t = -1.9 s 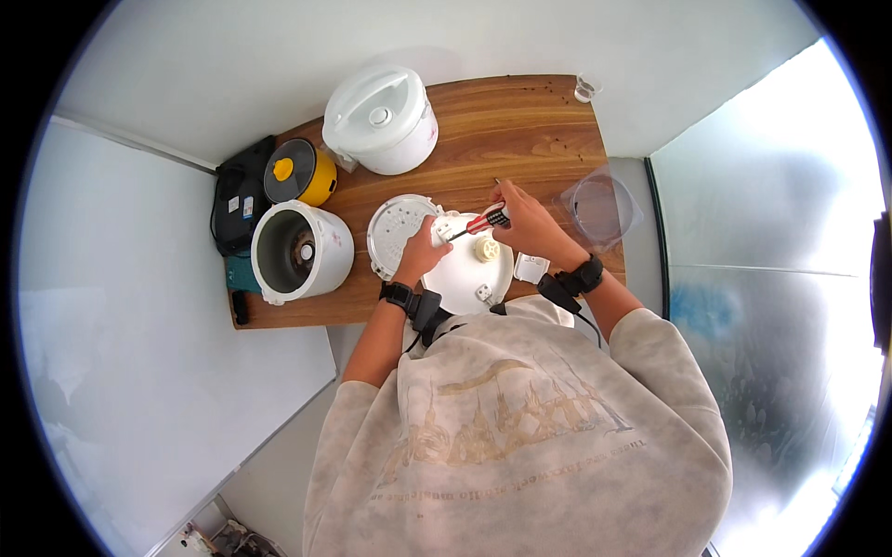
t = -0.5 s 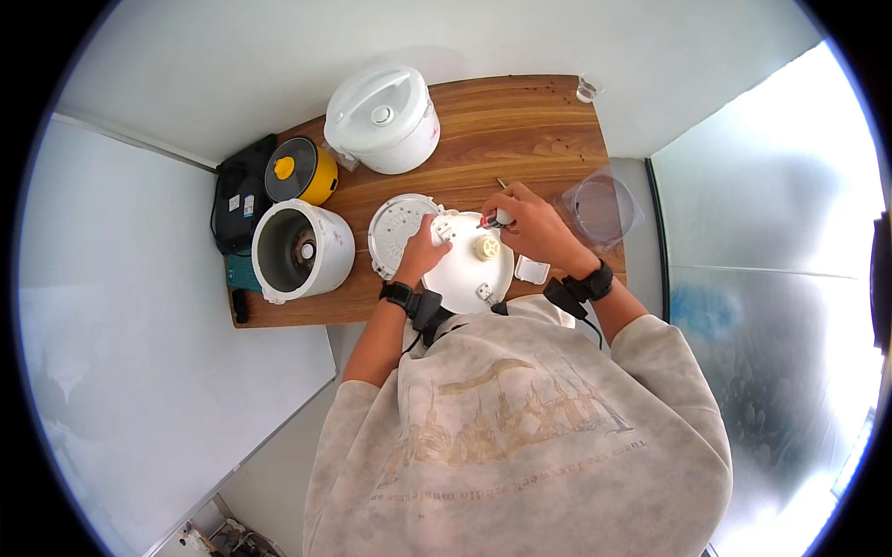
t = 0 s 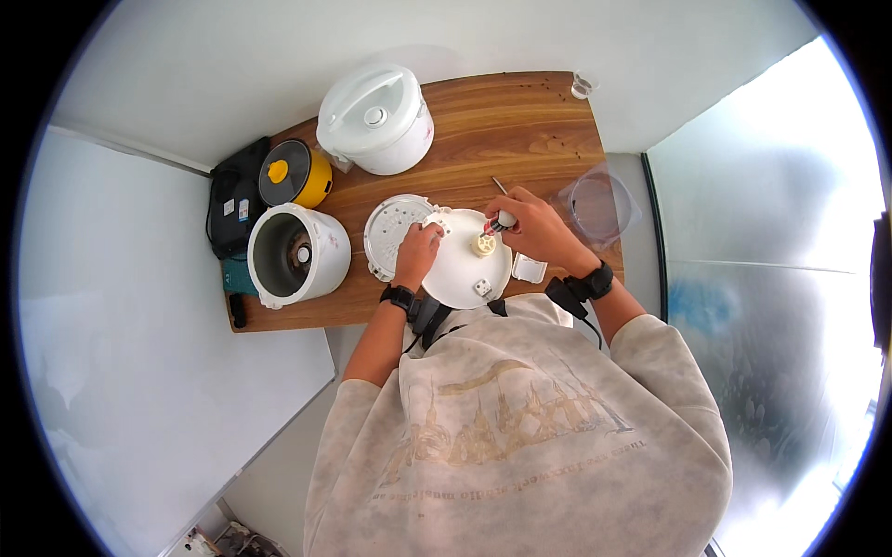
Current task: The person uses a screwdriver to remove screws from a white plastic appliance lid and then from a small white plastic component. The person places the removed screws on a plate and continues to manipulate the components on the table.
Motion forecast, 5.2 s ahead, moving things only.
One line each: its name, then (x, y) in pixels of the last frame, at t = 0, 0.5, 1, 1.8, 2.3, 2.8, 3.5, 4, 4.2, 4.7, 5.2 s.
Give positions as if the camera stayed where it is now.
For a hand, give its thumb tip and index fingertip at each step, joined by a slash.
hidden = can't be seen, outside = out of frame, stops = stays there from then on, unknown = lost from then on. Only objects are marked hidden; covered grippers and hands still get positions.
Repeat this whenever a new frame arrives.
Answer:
right hand: (504, 233)/(493, 217) (502, 234)/(492, 218) (501, 232)/(495, 214) (502, 225)/(505, 203) (501, 229)/(504, 208) (502, 229)/(505, 208) (505, 224)/(511, 204) (504, 226)/(510, 206) (498, 220)/(509, 204) (499, 209)/(513, 199) (496, 210)/(511, 202)

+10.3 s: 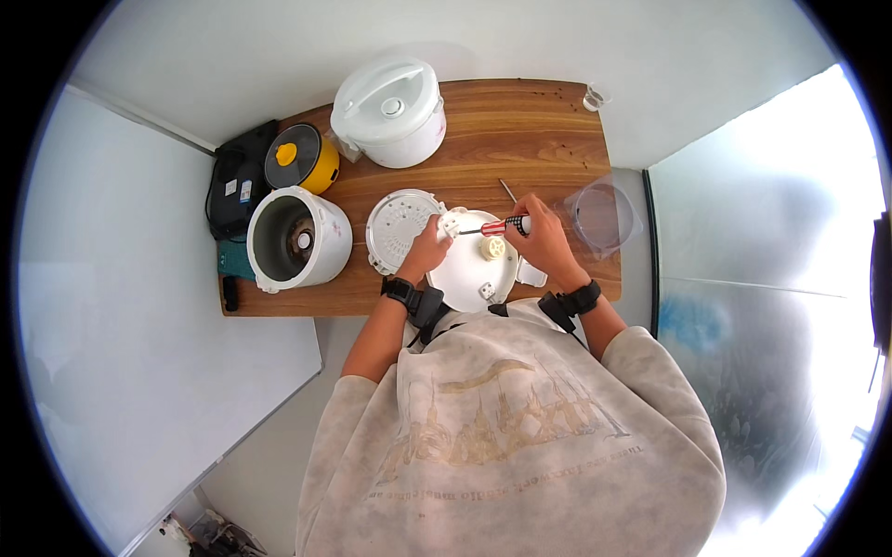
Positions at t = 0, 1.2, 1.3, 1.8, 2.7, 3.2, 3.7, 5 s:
right hand: (508, 226)/(522, 212) (516, 228)/(527, 213) (516, 228)/(527, 213) (492, 242)/(500, 225) (495, 220)/(513, 198) (492, 220)/(507, 204) (490, 218)/(507, 210) (491, 219)/(509, 200)

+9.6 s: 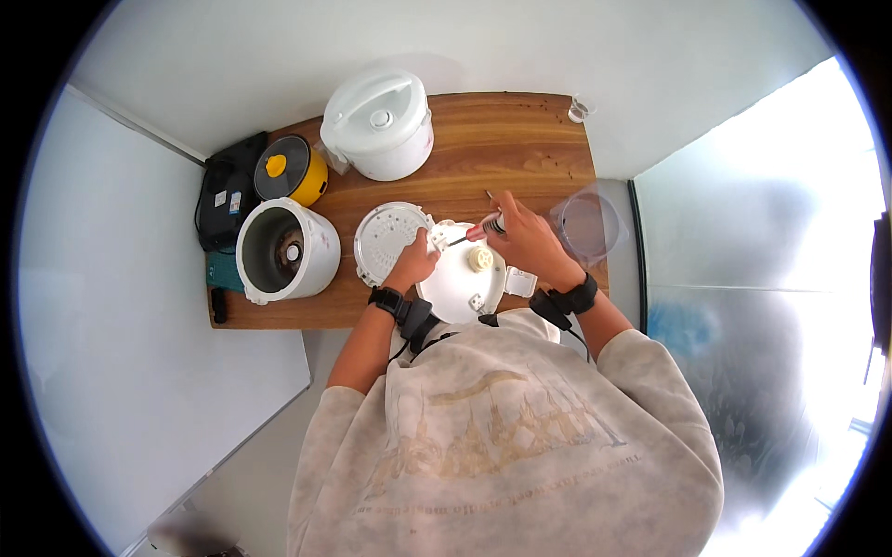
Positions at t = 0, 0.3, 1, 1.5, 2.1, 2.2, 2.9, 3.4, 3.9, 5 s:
red and black screwdriver: (478, 231) (478, 231) (481, 230) (505, 229) (505, 230) (500, 230) (518, 244) (524, 244) (505, 272) (504, 264)
round white plastic appliance lid: (461, 272) (460, 272) (461, 272) (460, 269) (461, 269) (461, 269) (461, 269) (461, 269) (458, 269) (464, 247)
left hand: (437, 253)/(424, 233) (438, 253)/(424, 232) (438, 251)/(424, 231) (436, 250)/(421, 237) (430, 242)/(422, 222) (443, 241)/(441, 226) (468, 268)/(470, 263) (465, 255)/(469, 251) (427, 291)/(420, 289) (439, 267)/(437, 260)
right hand: (485, 231)/(498, 205) (485, 222)/(501, 206) (493, 233)/(498, 210) (515, 229)/(522, 212) (517, 226)/(528, 212) (514, 226)/(525, 212) (535, 234)/(545, 224) (540, 232)/(549, 224) (512, 259)/(519, 246) (515, 255)/(525, 242)

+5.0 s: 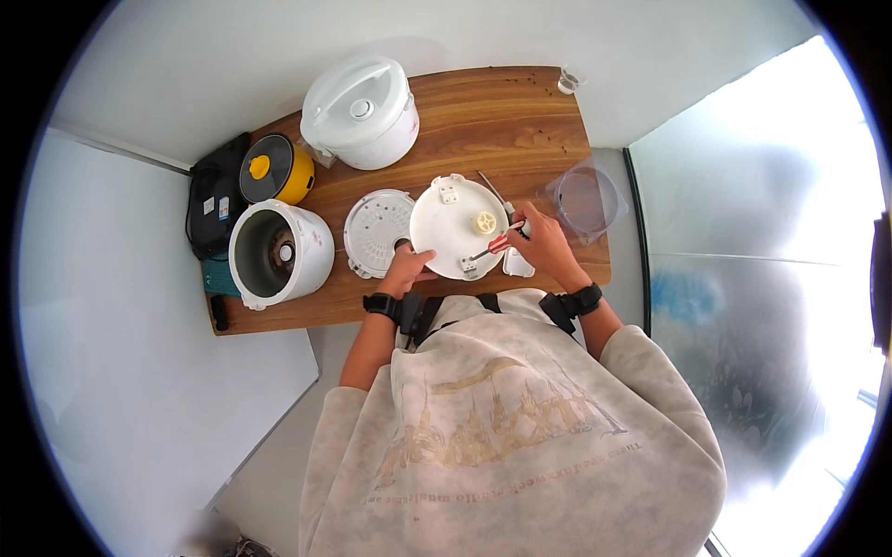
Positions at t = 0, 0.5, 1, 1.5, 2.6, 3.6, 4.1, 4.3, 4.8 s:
left hand: (435, 251)/(432, 244) (438, 250)/(435, 243) (439, 249)/(437, 243) (434, 236)/(438, 243) stops
right hand: (510, 233)/(519, 219) (516, 230)/(526, 219) (510, 233)/(523, 217) (508, 231)/(527, 223) (495, 247)/(505, 225) (495, 245)/(502, 224) (499, 240)/(507, 223) (494, 239)/(502, 230) (505, 237)/(514, 221)

